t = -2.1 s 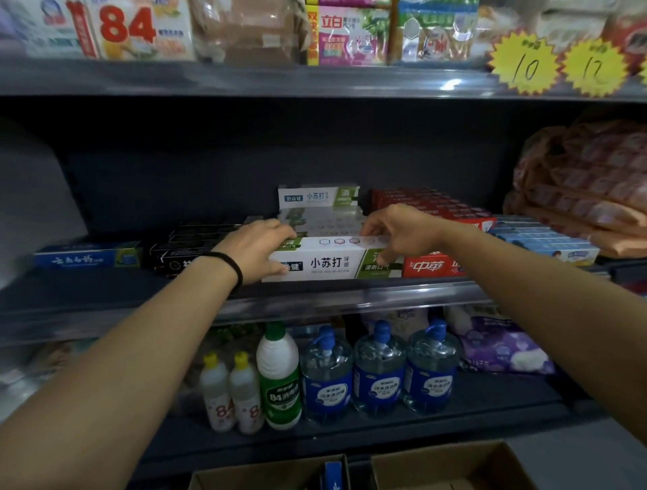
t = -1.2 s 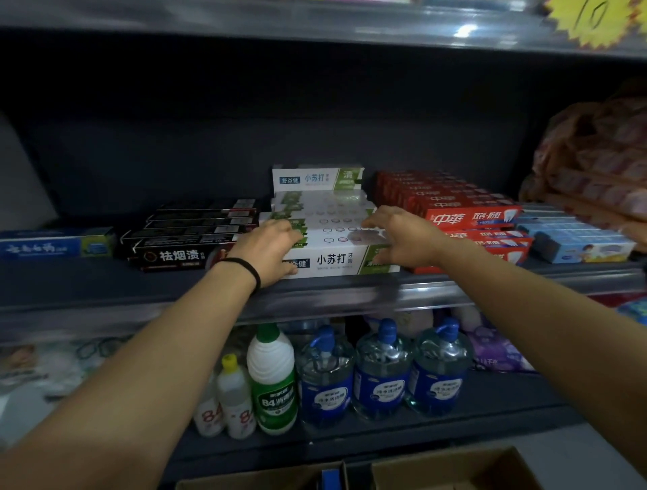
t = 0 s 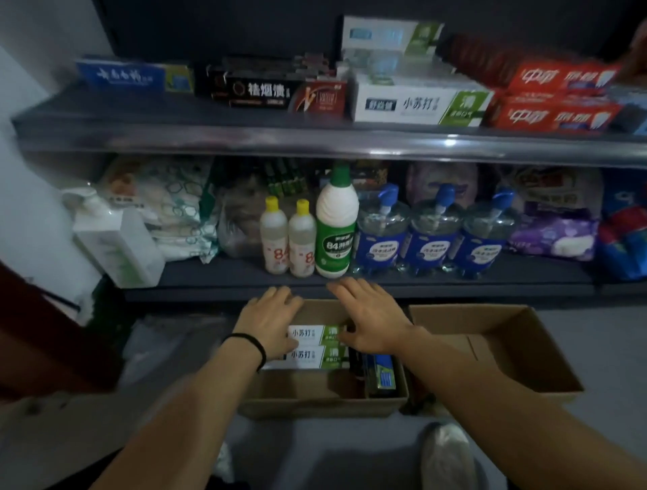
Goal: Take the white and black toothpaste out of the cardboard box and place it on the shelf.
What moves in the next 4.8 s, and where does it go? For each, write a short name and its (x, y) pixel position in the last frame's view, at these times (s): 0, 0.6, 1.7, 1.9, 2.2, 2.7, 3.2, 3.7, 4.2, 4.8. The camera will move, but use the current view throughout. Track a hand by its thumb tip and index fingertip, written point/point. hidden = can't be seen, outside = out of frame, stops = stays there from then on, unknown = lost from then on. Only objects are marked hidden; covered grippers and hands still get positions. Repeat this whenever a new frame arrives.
white and green toothpaste box: (306, 358) (299, 354) (307, 335) (318, 314) (333, 291) (330, 286) (328, 291) (330, 292) (341, 266) (406, 162)
white and green toothpaste box: (309, 334) (309, 334) (309, 334) (309, 334) (309, 334) (306, 336) (307, 346) (307, 350) (313, 333) (323, 235)
left hand: (300, 337)/(302, 296) (288, 367)/(291, 335) (284, 351)/(289, 318) (280, 347)/(286, 313) (297, 354)/(303, 319) (300, 355)/(305, 327) (297, 353)/(305, 333) (296, 358)/(303, 336) (300, 341)/(311, 314) (287, 270)/(316, 219)
right hand: (334, 334)/(328, 282) (312, 380)/(306, 339) (334, 345)/(329, 323) (352, 333)/(348, 309) (362, 311)/(364, 287) (358, 306)/(360, 281) (351, 310)/(353, 283) (353, 311)/(354, 284) (370, 289)/(371, 256) (448, 198)/(456, 148)

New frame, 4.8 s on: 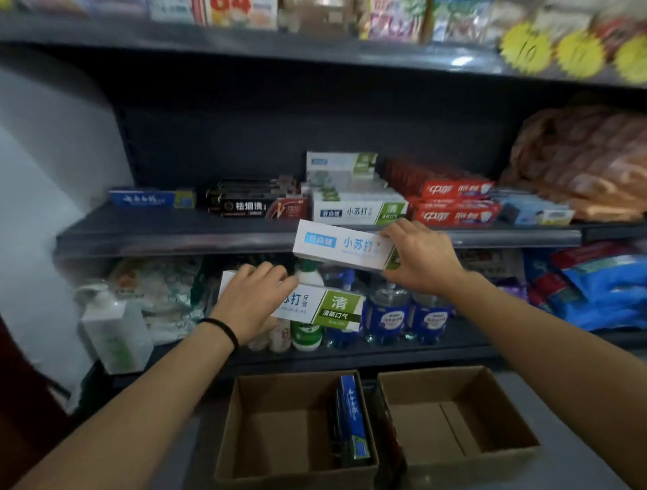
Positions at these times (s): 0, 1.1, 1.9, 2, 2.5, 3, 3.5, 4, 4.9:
white and green toothpaste box: (349, 247) (364, 154) (343, 153) (343, 153) (343, 159) (348, 152) stops
white and green toothpaste box: (293, 301) (309, 166) (289, 155) (290, 156) (288, 157) (286, 155) (314, 151) (341, 155) (353, 151)
left hand: (265, 331)/(287, 289) (291, 179)/(305, 152) (283, 164)/(291, 140) (282, 166)/(291, 142) (280, 167)/(288, 144) (281, 164)/(289, 139) (311, 161)/(316, 136) (332, 169)/(337, 136) (324, 147)/(321, 138)
right hand: (382, 270)/(384, 235) (386, 171)/(389, 142) (366, 162)/(360, 138) (365, 165)/(360, 140) (356, 161)/(358, 148) (354, 157)/(350, 142) (352, 165)/(346, 134) (374, 167)/(372, 138) (391, 155)/(385, 135)

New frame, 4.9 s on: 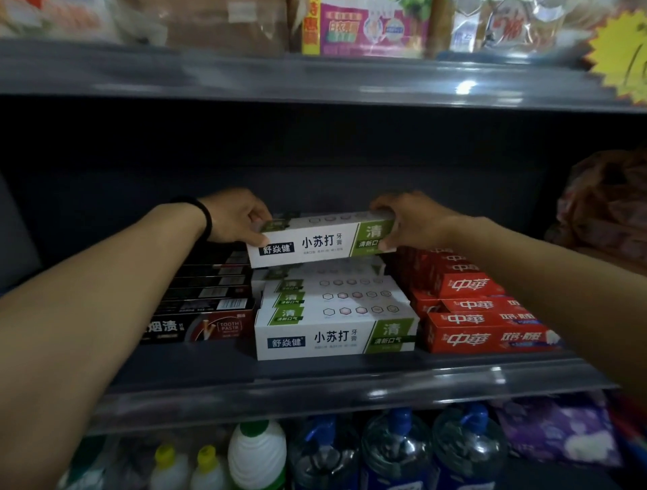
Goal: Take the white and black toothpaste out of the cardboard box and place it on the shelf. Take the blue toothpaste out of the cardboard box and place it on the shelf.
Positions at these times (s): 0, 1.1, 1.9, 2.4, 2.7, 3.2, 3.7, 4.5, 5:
left hand: (270, 240)/(270, 222) (284, 242)/(273, 242) (292, 266)/(296, 247) outside/(252, 408) outside outside outside outside outside
right hand: (379, 246)/(369, 213) (368, 245)/(364, 231) (343, 256)/(333, 224) (302, 457)/(290, 366) outside outside outside outside outside

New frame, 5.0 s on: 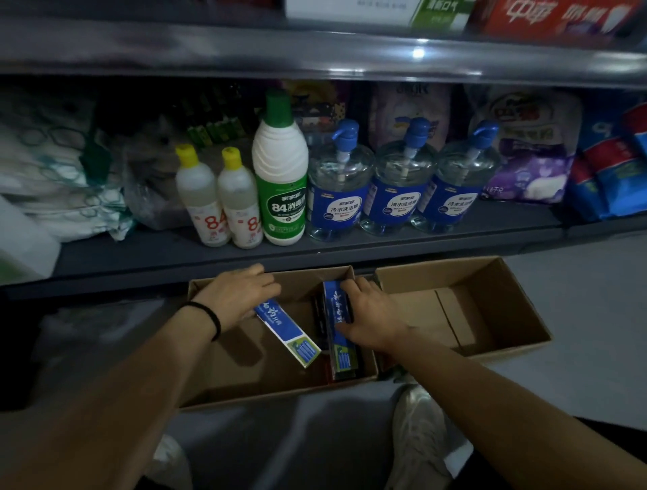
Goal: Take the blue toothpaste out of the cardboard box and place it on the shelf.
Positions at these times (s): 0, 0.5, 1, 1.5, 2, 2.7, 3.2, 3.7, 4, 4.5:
blue toothpaste box: (280, 325) (242, 323) (234, 319) (231, 320) (203, 322) outside hidden hidden outside outside
blue toothpaste box: (339, 328) (328, 317) (325, 319) (323, 325) (306, 313) (188, 243) outside outside outside outside
left hand: (233, 334)/(259, 309) (219, 320)/(235, 300) (222, 317)/(235, 297) (220, 311)/(232, 295) (181, 314)/(197, 290) outside outside outside outside outside
right hand: (336, 324)/(341, 286) (318, 324)/(337, 301) (324, 326)/(336, 301) (326, 333)/(331, 311) (306, 316)/(309, 293) (227, 252)/(206, 197) outside outside outside outside

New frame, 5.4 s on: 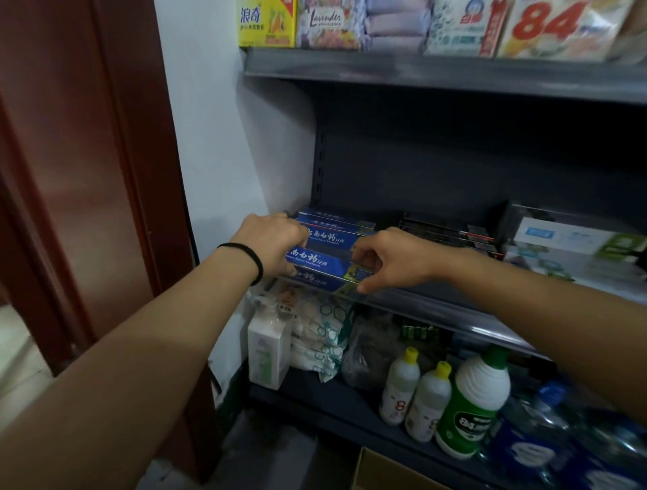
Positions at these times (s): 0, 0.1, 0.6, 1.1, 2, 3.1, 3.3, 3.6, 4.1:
blue toothpaste box: (315, 268) (321, 267) (334, 253) (326, 241) (326, 246) (327, 235) stops
left hand: (299, 264)/(302, 244) (305, 263)/(308, 240) (301, 244)/(310, 221) (297, 231)/(305, 214) (295, 227)/(299, 219) (348, 280)/(357, 250) (388, 328)/(399, 287) (460, 424)/(471, 383) outside
right hand: (355, 289)/(358, 266) (363, 283)/(364, 264) (383, 256)/(382, 241) (368, 244)/(366, 231) (368, 250)/(375, 241) (395, 290)/(398, 249) (434, 341)/(438, 291) (518, 455)/(521, 394) outside

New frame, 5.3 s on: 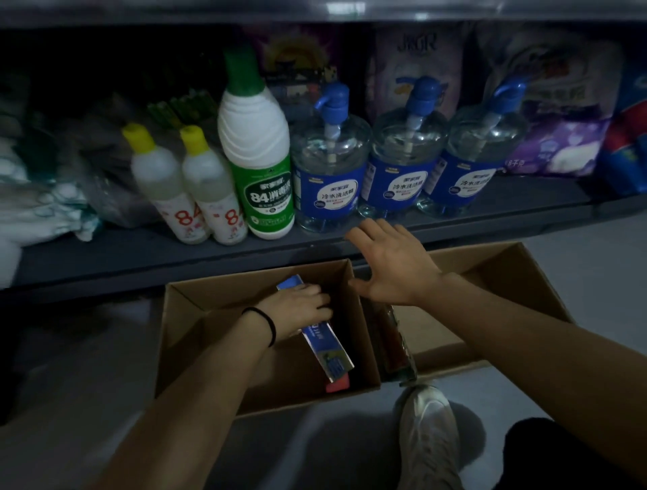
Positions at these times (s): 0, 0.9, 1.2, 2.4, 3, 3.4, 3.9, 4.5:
blue toothpaste box: (315, 328) outside hidden hidden hidden hidden hidden hidden
left hand: (309, 316)/(330, 307) outside unknown
right hand: (349, 284)/(348, 240) outside unknown

